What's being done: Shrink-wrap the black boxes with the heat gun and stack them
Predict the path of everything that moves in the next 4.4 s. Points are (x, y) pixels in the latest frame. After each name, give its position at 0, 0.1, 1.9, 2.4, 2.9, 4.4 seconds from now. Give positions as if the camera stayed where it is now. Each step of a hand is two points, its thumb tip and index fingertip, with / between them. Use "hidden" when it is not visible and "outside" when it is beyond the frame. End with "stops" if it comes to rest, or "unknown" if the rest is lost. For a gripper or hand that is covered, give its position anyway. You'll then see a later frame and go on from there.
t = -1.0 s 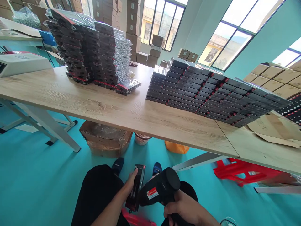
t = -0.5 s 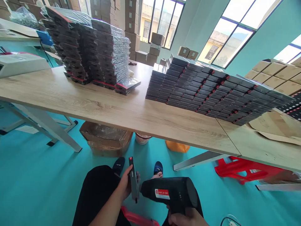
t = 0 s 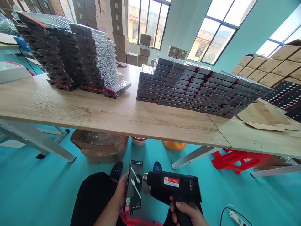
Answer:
black cable box in shrink film: (134, 186) (135, 187) (138, 188) hidden hidden (127, 172)
black heat gun: (176, 190) (177, 187) (181, 179) (170, 175) (163, 184) (166, 197)
left hand: (132, 170)/(137, 176) (134, 171)/(139, 177) (139, 173)/(141, 179) unknown
right hand: (176, 200)/(170, 200) (177, 196)/(172, 196) (179, 186)/(174, 186) (166, 186)/(163, 185) (163, 205)/(161, 200) (166, 216)/(163, 212)

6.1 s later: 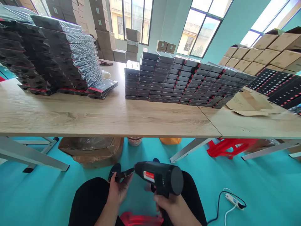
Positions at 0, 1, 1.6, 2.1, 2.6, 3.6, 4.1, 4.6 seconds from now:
black cable box in shrink film: (126, 174) (124, 178) (133, 188) (133, 191) (129, 186) (129, 191) hidden hidden
black heat gun: (161, 179) (174, 189) (170, 178) (162, 165) (167, 199) (177, 176) (155, 185) (165, 166)
left hand: (119, 173)/(121, 171) (124, 181)/(123, 176) (131, 183)/(130, 182) (133, 180)/(133, 182) (125, 171)/(129, 175) (130, 174)/(140, 173) unknown
right hand: (156, 197)/(155, 195) (173, 208)/(168, 206) (166, 192)/(163, 189) (161, 177)/(161, 183) outside/(167, 218) (176, 183)/(171, 184) (159, 209)/(160, 209) (163, 187)/(164, 189)

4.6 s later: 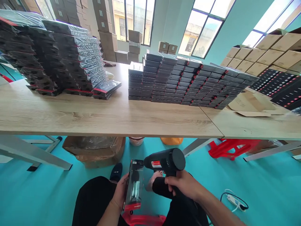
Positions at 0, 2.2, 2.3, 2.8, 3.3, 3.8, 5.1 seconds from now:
black cable box in shrink film: hidden (128, 180) (128, 180) (136, 192) (133, 178) (137, 175) (134, 176)
black heat gun: (167, 164) (175, 187) (174, 190) (171, 173) (167, 193) (180, 174) (166, 176)
right hand: (165, 185)/(166, 187) (173, 204)/(170, 206) (172, 212)/(170, 211) (168, 187)/(165, 186) (173, 218)/(171, 211) (181, 184)/(177, 184) (165, 196)/(162, 192)

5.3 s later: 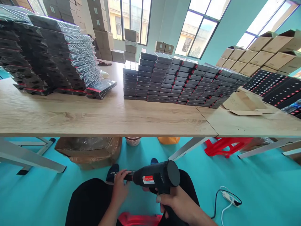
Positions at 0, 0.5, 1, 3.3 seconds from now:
black cable box in shrink film: (128, 177) (135, 175) (134, 176) (126, 184)
black heat gun: (159, 178) (178, 172) (170, 173) (158, 184)
left hand: (128, 180)/(132, 173) (128, 179)/(132, 172) (128, 180)/(132, 172) (121, 177)/(122, 175)
right hand: (159, 196)/(156, 191) (176, 182)/(174, 182) (168, 186)/(166, 183) (160, 208)/(158, 207)

